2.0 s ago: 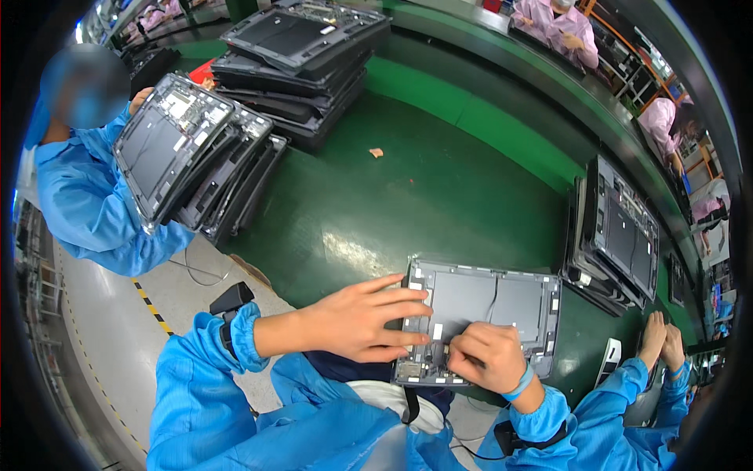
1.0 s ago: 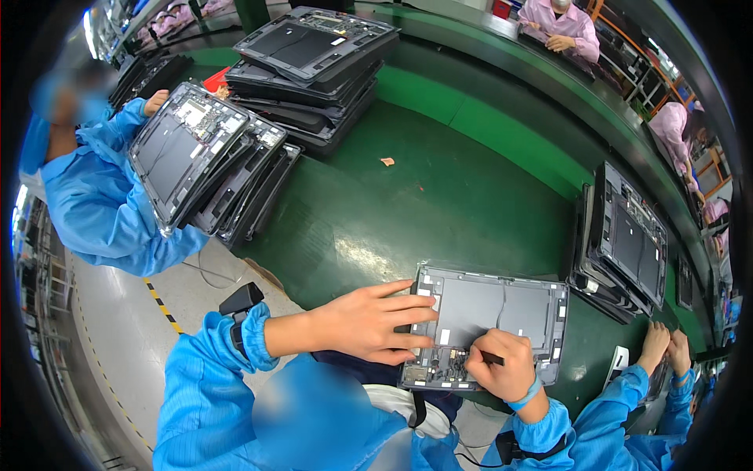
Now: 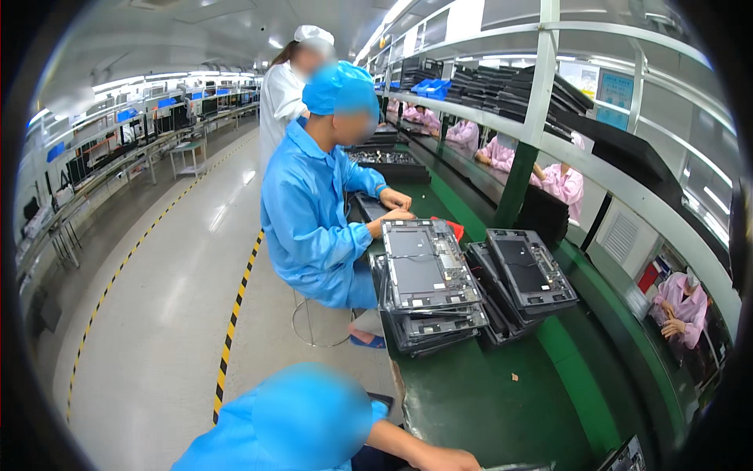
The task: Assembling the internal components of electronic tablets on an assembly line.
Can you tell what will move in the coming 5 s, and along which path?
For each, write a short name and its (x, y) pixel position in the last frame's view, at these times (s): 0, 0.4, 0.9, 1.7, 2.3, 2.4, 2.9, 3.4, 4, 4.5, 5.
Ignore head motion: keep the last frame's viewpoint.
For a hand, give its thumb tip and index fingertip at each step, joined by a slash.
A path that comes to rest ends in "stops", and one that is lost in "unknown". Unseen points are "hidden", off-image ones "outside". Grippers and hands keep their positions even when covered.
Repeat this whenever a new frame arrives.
open gray tablet chassis: (515, 467) (453, 281) (428, 270) stops
open gray tablet chassis: (626, 457) (626, 457) (626, 457) outside hidden hidden hidden outside outside stops
left hand: outside (422, 264)/(415, 236) (426, 279)/(411, 231) (624, 465)/(624, 452) unknown

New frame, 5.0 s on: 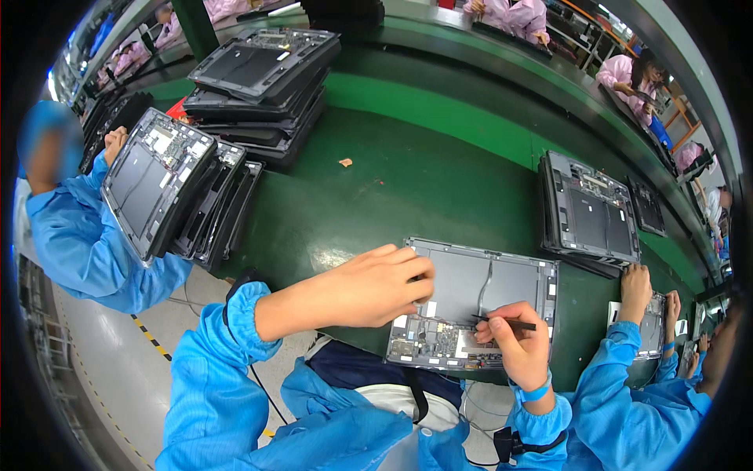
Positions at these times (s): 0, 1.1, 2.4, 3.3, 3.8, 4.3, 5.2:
black pry tool: (507, 323) (486, 334) (489, 321) (488, 318) hidden hidden (467, 265)
left hand: (417, 312)/(416, 298) (436, 314)/(439, 299) (399, 333)/(409, 320) (401, 323)/(412, 314) (361, 290)/(360, 274) (402, 316)/(413, 303) (409, 284)/(420, 269)
right hand: (495, 314)/(493, 313) (468, 329)/(466, 322) (468, 318)/(471, 320) (467, 317)/(469, 318) (358, 299)/(356, 293) (385, 341)/(381, 321) (449, 271)/(447, 265)

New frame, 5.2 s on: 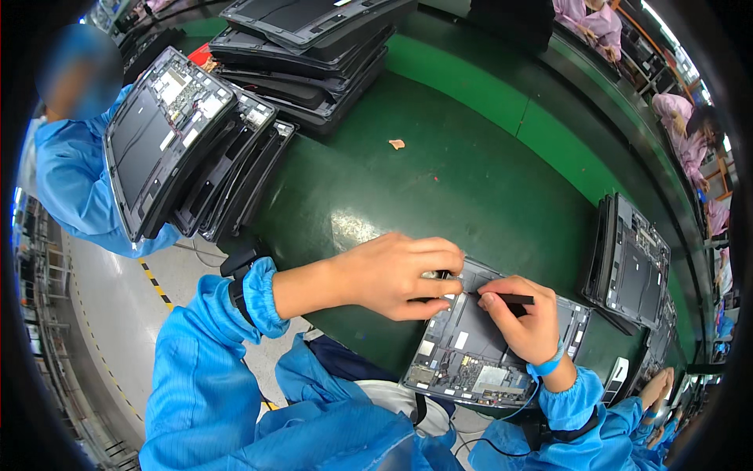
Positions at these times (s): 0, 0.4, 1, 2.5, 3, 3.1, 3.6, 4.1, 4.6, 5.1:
black pry tool: (505, 298) (514, 297) (524, 296) (513, 300) (517, 299) (517, 296) (496, 284) (496, 285) (502, 285) (507, 283)
right hand: (485, 299)/(484, 292) (492, 294)/(490, 292) (500, 293)/(497, 291) (489, 297)/(489, 295) (490, 302)/(491, 300) (490, 300)/(491, 299) (475, 292)/(473, 284) (478, 290)/(476, 281) (482, 291)/(482, 286) (484, 286)/(480, 286)

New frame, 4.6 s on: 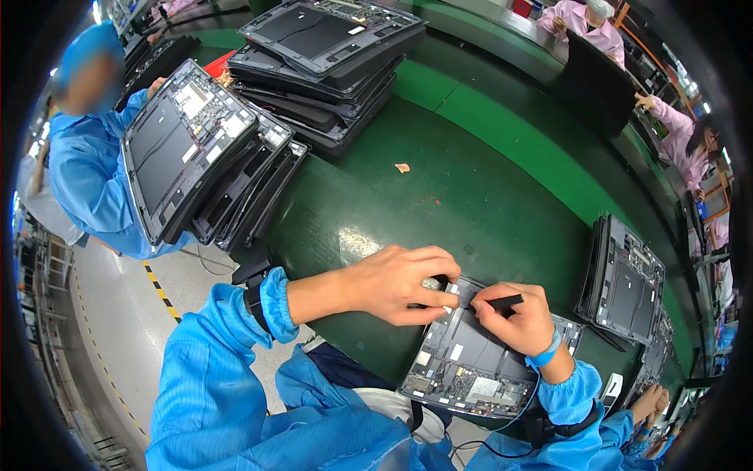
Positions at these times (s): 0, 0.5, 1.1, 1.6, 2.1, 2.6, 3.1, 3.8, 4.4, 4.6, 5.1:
black pry tool: (497, 303) (501, 301) (494, 305) (495, 310) (502, 311) (494, 302) (502, 304) (481, 348) (474, 367) (490, 354) (484, 352)
left hand: (440, 311)/(451, 305) (439, 312)/(452, 307) (442, 305)/(456, 303) (440, 308)/(455, 307) (441, 305)/(456, 303) (442, 302)/(456, 299) (445, 303)/(458, 299) (445, 301)/(461, 298) (443, 305)/(463, 299) (426, 346)/(456, 338) (428, 351)/(458, 339)
right hand: (477, 308)/(478, 303) (480, 303)/(476, 304) (474, 311)/(470, 303) (475, 312)/(472, 306) (479, 310)/(479, 307) (474, 307)/(472, 302) (479, 309)/(478, 304) (465, 335)/(469, 329) (458, 355)/(462, 356) (469, 346)/(473, 349) (460, 349)/(463, 346)

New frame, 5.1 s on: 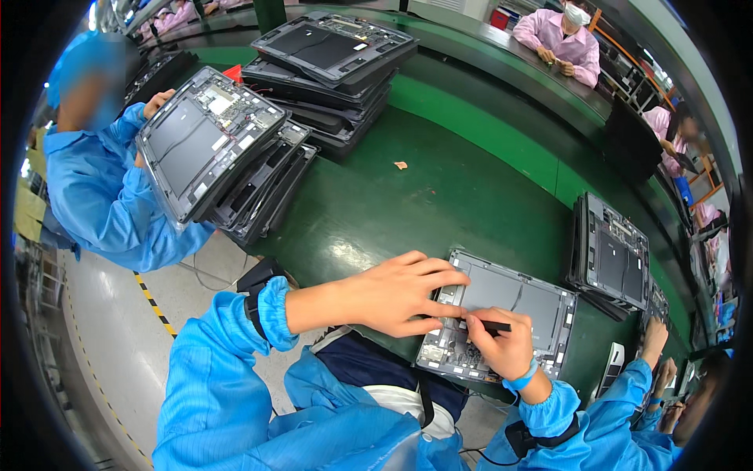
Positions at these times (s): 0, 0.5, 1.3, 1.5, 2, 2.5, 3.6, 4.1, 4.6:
open gray tablet chassis: (498, 320) (498, 320) (498, 320) (498, 320) (498, 320) (498, 320) hidden (463, 179) (319, 34)
black pry tool: (488, 324) (485, 335) (489, 339) (499, 340) (510, 344) (511, 335) hidden hidden hidden
left hand: (436, 327)/(463, 314) (434, 323)/(466, 313) (430, 338)/(455, 330) (427, 339)/(453, 333) (425, 341)/(453, 337) (427, 335)/(448, 325) (510, 283)/(487, 266) (442, 154)/(423, 117) (291, 30)/(290, 33)
right hand: (466, 323)/(468, 320) (466, 328)/(470, 323) (468, 339)/(471, 336) (477, 338)/(480, 335) (487, 343)/(487, 339) (488, 330)/(491, 334) unknown

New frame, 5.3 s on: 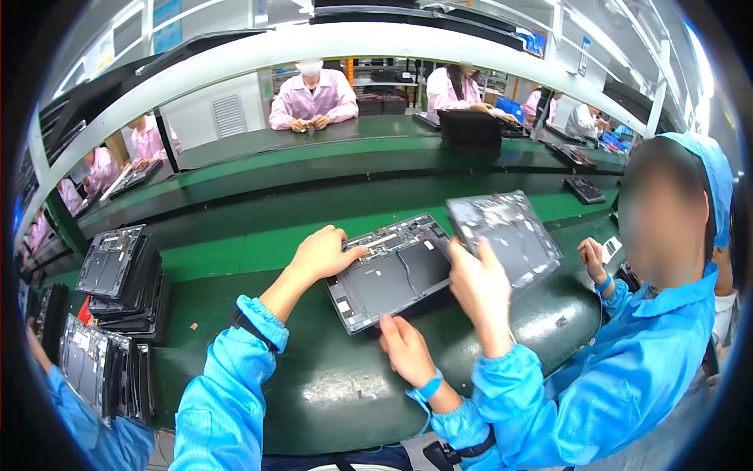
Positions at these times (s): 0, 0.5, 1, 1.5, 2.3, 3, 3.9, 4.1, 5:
open gray tablet chassis: (391, 271) (267, 349) (309, 401) (327, 403) (355, 401) stops
black pry tool: hidden hidden hidden (379, 407) (368, 425) (357, 423) (360, 415) (359, 415) (310, 396)
left hand: (365, 250)/(342, 244) (206, 362)/(216, 365) (372, 467)/(390, 462) (277, 436)/(261, 404) (323, 409)/(323, 401) (322, 436)/(312, 425) (299, 450)/(298, 436) (300, 447)/(299, 434) (286, 415)/(282, 398)
right hand: (381, 320)/(378, 328) (300, 427)/(303, 396) (392, 380)/(384, 375) (368, 408)/(359, 407) (352, 432)/(347, 426) (343, 424)/(343, 421) (344, 420)/(345, 420) (343, 420)/(344, 419) (316, 403)/(314, 396)

